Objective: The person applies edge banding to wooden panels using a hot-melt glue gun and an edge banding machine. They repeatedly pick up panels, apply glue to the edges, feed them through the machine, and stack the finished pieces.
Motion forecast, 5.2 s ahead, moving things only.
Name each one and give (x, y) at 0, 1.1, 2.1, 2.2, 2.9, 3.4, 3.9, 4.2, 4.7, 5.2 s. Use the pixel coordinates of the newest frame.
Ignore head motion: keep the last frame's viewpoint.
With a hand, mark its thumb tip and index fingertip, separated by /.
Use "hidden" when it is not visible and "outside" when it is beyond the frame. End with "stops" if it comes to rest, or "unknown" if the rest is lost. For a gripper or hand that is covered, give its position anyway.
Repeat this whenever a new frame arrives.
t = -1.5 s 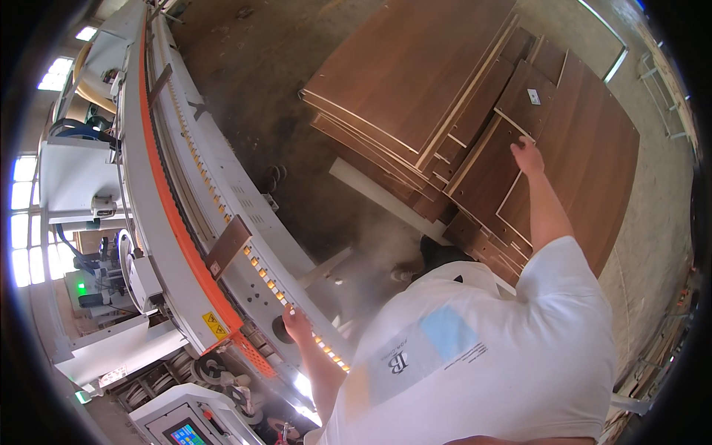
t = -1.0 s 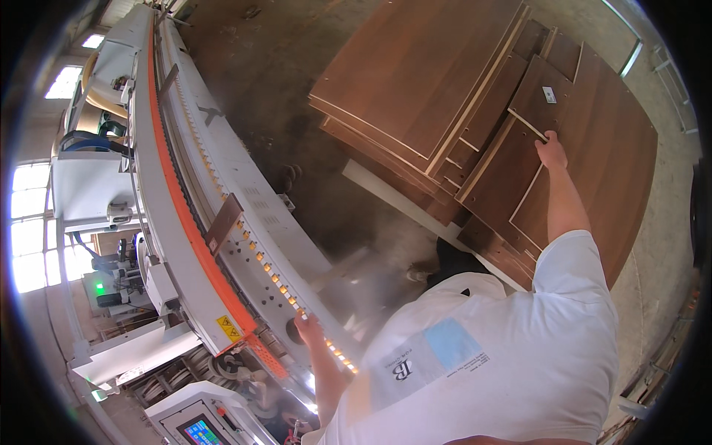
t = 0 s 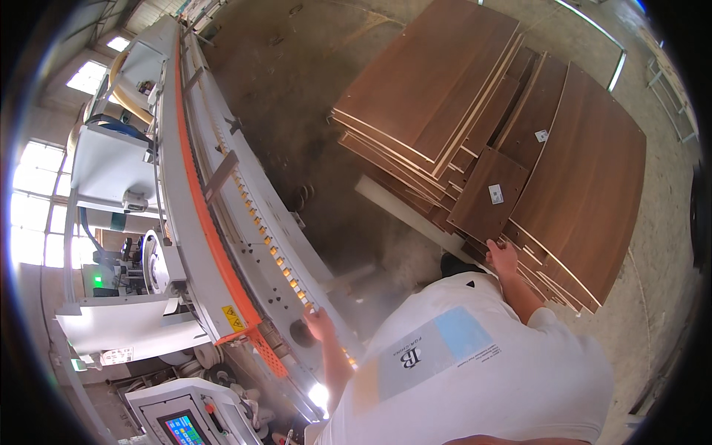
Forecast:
small brown wooden panel with white label: (487, 195) (412, 289) (311, 342) (310, 343) (312, 356) (306, 362) (327, 355) (299, 383) (273, 405) (256, 381)
left hand: (321, 309)/(309, 305) (382, 289)/(367, 274) (350, 327)/(353, 335) (351, 326)/(354, 335) (360, 333)/(361, 341) (361, 336)/(363, 343) (366, 328)/(369, 335) (347, 345)/(354, 343) (322, 366)/(325, 356) (306, 347)/(308, 337)
right hand: (490, 242)/(494, 245) (453, 255)/(454, 237) (365, 256)/(370, 250) (332, 283)/(324, 272) (345, 284)/(324, 267) (408, 245)/(401, 228) (343, 296)/(321, 283) (433, 246)/(441, 232) (462, 262)/(467, 256) (467, 263)/(472, 259)

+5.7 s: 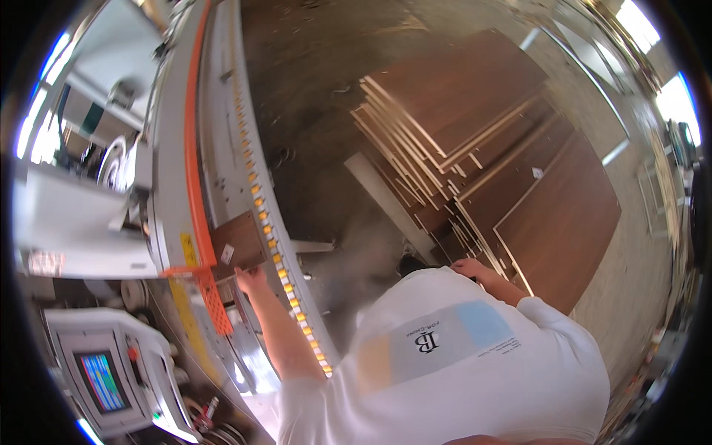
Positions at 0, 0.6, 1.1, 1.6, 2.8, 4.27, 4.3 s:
small brown wooden panel with white label: (238, 245) (297, 76) (297, 76) (297, 76) (297, 76) hidden hidden
long brown wooden panel: (458, 91) (458, 91) (464, 90) (459, 95) (443, 145) (370, 266) (370, 267)
left hand: (233, 268)/(238, 260) (339, 274)/(341, 273) (354, 308)/(352, 303) (351, 315)/(349, 310) (388, 230)/(390, 230) (303, 373)/(290, 375) (307, 371)/(293, 373)
right hand: (449, 269)/(451, 269) (449, 223)/(446, 226) (440, 159)/(454, 166) (471, 163)/(471, 170) (441, 265)/(439, 266) (505, 186)/(507, 193) (506, 189)/(507, 195)

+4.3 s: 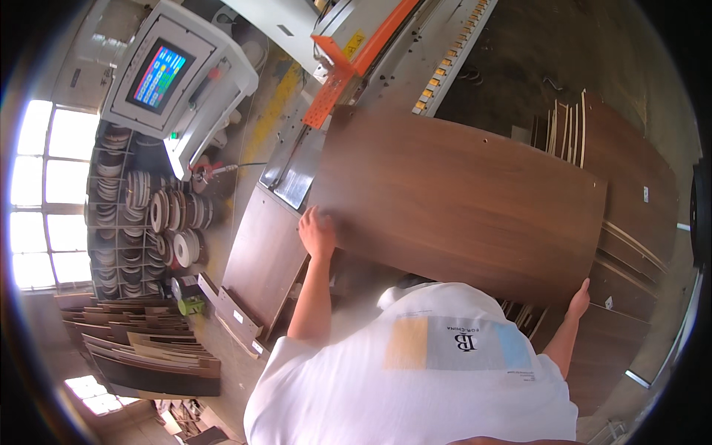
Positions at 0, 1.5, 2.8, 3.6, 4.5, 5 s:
long brown wooden panel: (462, 202) (442, 167) outside stops
red-handled air gun with hose: (208, 171) (208, 171) (208, 171) (208, 171) (166, 209) (344, 167)
left hand: (329, 218)/(318, 207) (368, 172)/(363, 160) (358, 199)/(361, 211) (231, 182)/(229, 182) (176, 203)/(176, 201) (348, 177)/(337, 169)
right hand: (588, 279)/(581, 285) (565, 274)/(557, 276) (503, 261)/(499, 263) (501, 275)/(502, 277) (481, 272)/(480, 273) (482, 297)/(481, 296)

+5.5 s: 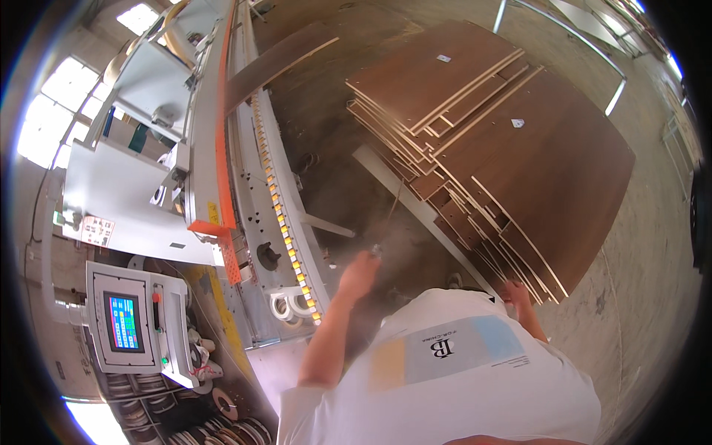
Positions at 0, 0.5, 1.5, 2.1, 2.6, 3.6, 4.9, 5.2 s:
red-handled air gun with hose: (375, 251) (377, 271) (380, 308) (342, 324) (236, 365) (214, 364) stops
left hand: (375, 264)/(368, 259) (437, 309)/(436, 303) (379, 327)/(374, 318) (343, 336)/(340, 326) (236, 363)/(236, 364) (210, 357)/(213, 363) (328, 300)/(317, 300) (335, 299)/(316, 295)
right hand: (505, 279)/(503, 283) (547, 225)/(542, 225) (445, 214)/(441, 217) (368, 276)/(372, 269) (366, 261)/(355, 248) (453, 257)/(454, 249) (571, 280)/(570, 286) (571, 278)/(562, 287)

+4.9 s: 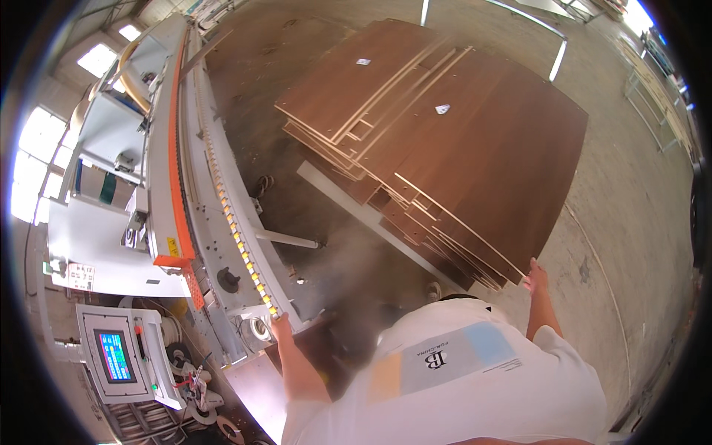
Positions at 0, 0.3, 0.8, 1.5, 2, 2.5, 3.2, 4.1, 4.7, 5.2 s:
wide brown wooden panel: (506, 161) (500, 164) (493, 164) (447, 201) (417, 231) (379, 248) (281, 289) (246, 316) (225, 285) (281, 151)
left hand: (286, 312)/(278, 313) (289, 309)/(271, 308) (409, 265)/(410, 263) (361, 282)/(364, 283) (300, 320)/(302, 325) (278, 326)/(287, 332) (256, 371)/(262, 374) (286, 354)/(274, 351) (263, 317)/(254, 314) (349, 310)/(346, 305)
right hand: (534, 258)/(535, 264) (533, 255)/(527, 267) (510, 269)/(501, 282) (531, 246)/(531, 244) (549, 219)/(553, 229) (549, 217)/(549, 229) (466, 205)/(466, 216) (423, 246)/(431, 245) (395, 205)/(401, 205) (447, 233)/(451, 228)

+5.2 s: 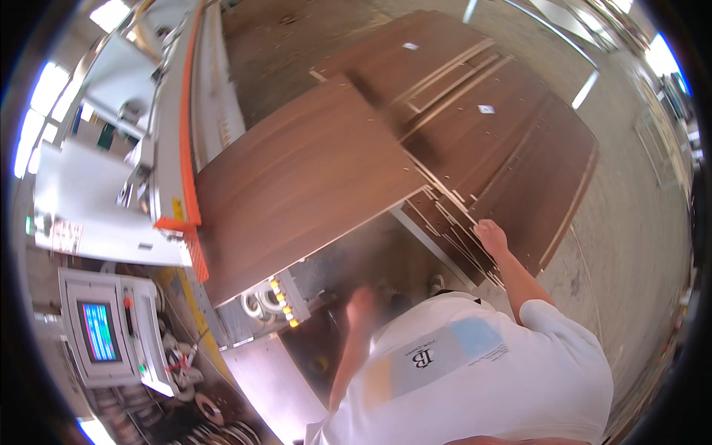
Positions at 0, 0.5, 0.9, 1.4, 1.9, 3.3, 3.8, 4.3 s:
long brown panel with groove and drilled holes: (542, 178) (542, 178) (547, 188) (549, 207) (545, 206) (400, 247) (329, 244) (350, 230)
left hand: (371, 295)/(367, 289) (358, 320)/(357, 317) (385, 309)/(384, 306) (388, 309)/(386, 308) (451, 269)/(449, 268) (286, 311)/(295, 314) (250, 308)/(255, 311) (209, 358)/(207, 362)
right hand: (479, 230)/(481, 225) (531, 274)/(530, 280) (535, 268)/(524, 274) (527, 293)/(514, 298) (512, 283)/(500, 283) (528, 218)/(520, 214) (474, 197)/(467, 197) (466, 196)/(460, 204)

